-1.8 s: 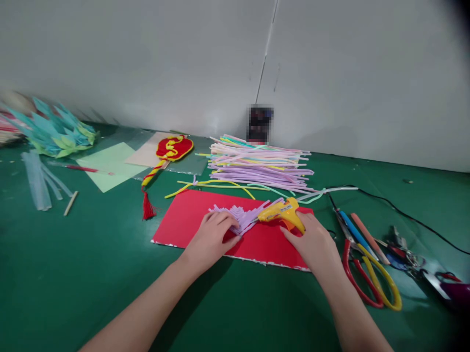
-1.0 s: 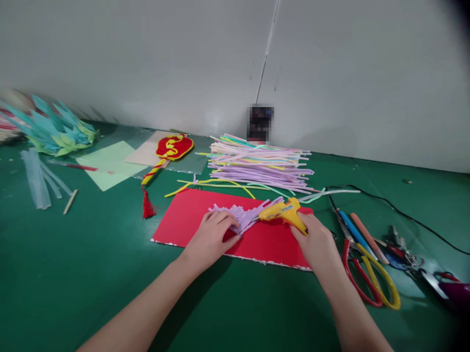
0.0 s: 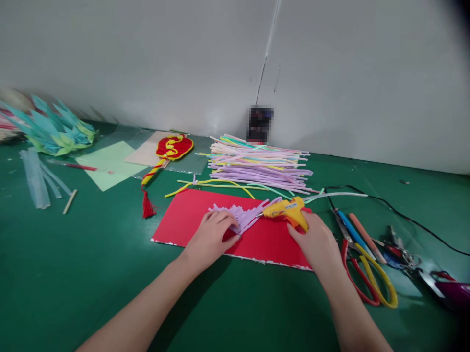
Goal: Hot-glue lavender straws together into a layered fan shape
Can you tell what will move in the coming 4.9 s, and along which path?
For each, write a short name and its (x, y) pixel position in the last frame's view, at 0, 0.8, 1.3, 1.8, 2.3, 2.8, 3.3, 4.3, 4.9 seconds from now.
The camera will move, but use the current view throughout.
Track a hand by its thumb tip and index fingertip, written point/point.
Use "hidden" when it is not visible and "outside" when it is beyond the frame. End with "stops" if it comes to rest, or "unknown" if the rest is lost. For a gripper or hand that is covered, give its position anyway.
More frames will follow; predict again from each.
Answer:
yellow hot glue gun: (290, 209) (285, 210) (286, 209) (296, 207) (309, 207) stops
right hand: (292, 223)/(297, 213) (292, 223)/(291, 212) (296, 223)/(293, 212) (297, 220)/(302, 211) (303, 218)/(313, 216) (302, 218)/(312, 217) (302, 217)/(312, 217) (302, 217)/(311, 217) (304, 217)/(316, 215)

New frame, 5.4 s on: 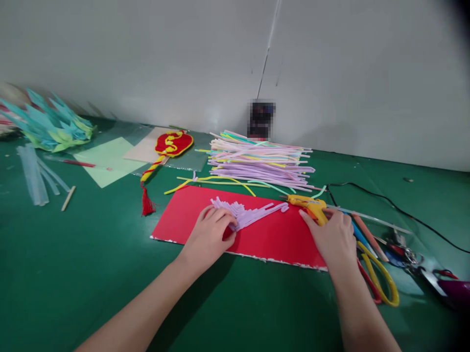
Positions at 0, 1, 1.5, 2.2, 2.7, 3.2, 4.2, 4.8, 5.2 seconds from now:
right hand: (304, 212)/(325, 211) (250, 224)/(243, 222) (248, 224)/(243, 223) (247, 225)/(244, 223) (252, 246)/(244, 231) (241, 252)/(239, 233) (244, 250)/(239, 232) (254, 241)/(248, 230) (265, 227)/(262, 216)

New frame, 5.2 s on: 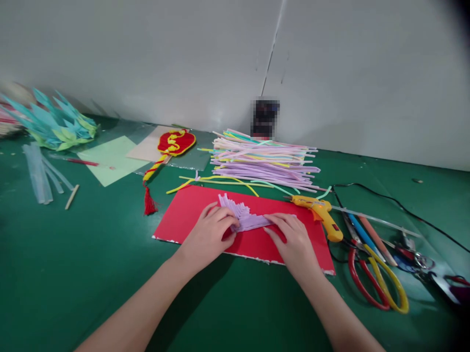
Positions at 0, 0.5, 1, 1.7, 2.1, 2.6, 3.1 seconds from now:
right hand: (269, 228)/(266, 217) (256, 234)/(253, 227) (248, 231)/(245, 225) (249, 230)/(244, 228) (249, 230)/(244, 228) (250, 229)/(245, 228) (246, 232)/(245, 224)

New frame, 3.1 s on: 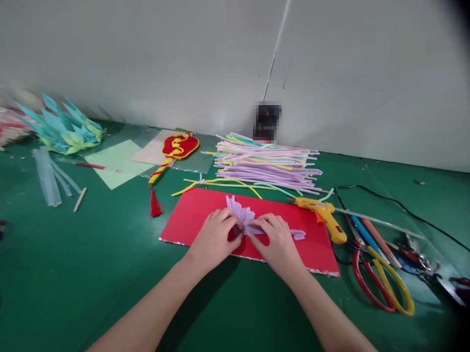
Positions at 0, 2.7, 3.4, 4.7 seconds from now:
right hand: (250, 233)/(249, 226) (259, 307)/(233, 303) (262, 236)/(258, 224) (256, 229)/(254, 226)

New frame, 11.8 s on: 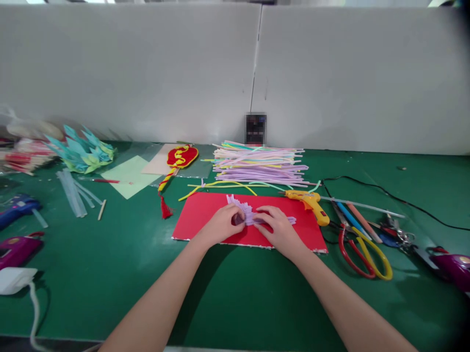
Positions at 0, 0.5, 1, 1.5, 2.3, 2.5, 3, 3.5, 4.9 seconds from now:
yellow hot glue gun: (308, 199) (308, 199) (307, 199) (295, 188) (375, 155) (312, 175) (299, 203) (290, 203) (283, 198)
left hand: (242, 224)/(244, 222) (241, 217)/(242, 220) (238, 220)/(232, 204) (245, 225)/(247, 211) (259, 244)/(263, 212) (260, 237)/(261, 208) (249, 216)/(247, 210) (226, 201)/(226, 199) (250, 216)/(247, 205)
right hand: (257, 224)/(252, 219) (269, 213)/(266, 209) (307, 205)/(314, 208) (298, 199)/(301, 199) (359, 180)/(369, 172) (314, 193)/(310, 190) (291, 214)/(304, 208) (288, 214)/(297, 210) (280, 208)/(291, 205)

